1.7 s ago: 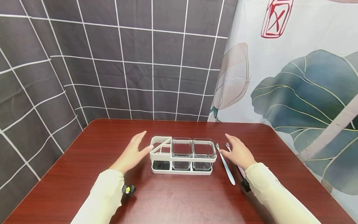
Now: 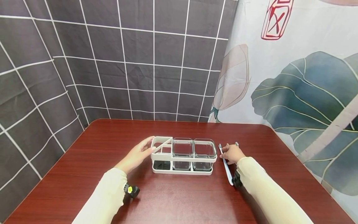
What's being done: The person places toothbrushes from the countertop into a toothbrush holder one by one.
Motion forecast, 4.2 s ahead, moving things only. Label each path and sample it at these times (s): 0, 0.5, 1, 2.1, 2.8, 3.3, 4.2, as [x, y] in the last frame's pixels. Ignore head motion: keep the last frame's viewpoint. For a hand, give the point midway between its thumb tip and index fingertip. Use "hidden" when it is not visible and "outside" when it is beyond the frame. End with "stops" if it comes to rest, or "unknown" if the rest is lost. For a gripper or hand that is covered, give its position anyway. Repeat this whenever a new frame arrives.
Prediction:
light blue toothbrush: [226, 166] [226, 165] [226, 165] [227, 151] [225, 136] [217, 130] [190, 125]
right hand: [224, 155] [225, 156] [225, 155] [227, 137] [227, 122] [222, 115] [197, 113]

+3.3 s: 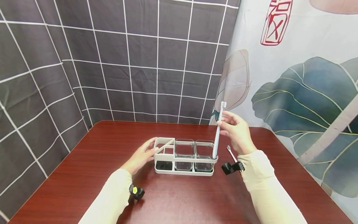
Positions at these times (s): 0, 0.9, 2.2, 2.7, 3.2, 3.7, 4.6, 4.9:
light blue toothbrush: [218, 131] [193, 125] [171, 135] [168, 140] [167, 143] [166, 145] stops
right hand: [223, 117] [198, 114] [173, 126] [168, 131] [168, 135] [167, 136] stops

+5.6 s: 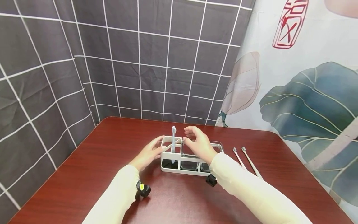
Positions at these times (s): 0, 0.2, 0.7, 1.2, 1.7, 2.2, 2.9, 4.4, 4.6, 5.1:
right hand: [186, 135] [192, 135] [206, 132] [218, 132] [231, 129] [237, 132] [240, 141] [241, 153] stops

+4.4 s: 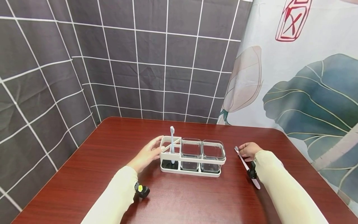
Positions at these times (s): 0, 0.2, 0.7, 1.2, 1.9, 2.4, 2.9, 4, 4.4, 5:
pink toothbrush: [247, 167] [247, 167] [246, 167] [246, 166] [246, 167] [247, 161] [246, 154] [241, 138] [237, 132] [230, 126]
right hand: [243, 153] [243, 154] [243, 155] [242, 156] [241, 156] [244, 148] [242, 139] [244, 119] [243, 115] [236, 108]

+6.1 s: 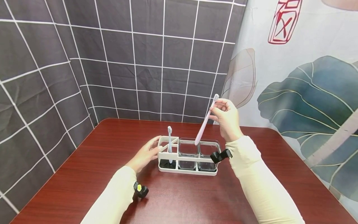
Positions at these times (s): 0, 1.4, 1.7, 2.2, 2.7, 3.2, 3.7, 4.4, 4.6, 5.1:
pink toothbrush: [206, 120] [180, 126] [178, 129] [174, 139] [174, 144] stops
right hand: [215, 105] [188, 112] [183, 117] [177, 127] [176, 133] [177, 135] [178, 136] [178, 135] [179, 133] [188, 131]

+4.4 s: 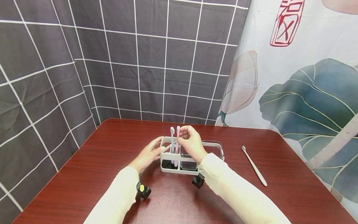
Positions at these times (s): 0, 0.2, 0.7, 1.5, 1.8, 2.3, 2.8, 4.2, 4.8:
right hand: [180, 136] [182, 134] [191, 132] [213, 134] [222, 135] [232, 136] [238, 137] [250, 141] [252, 146]

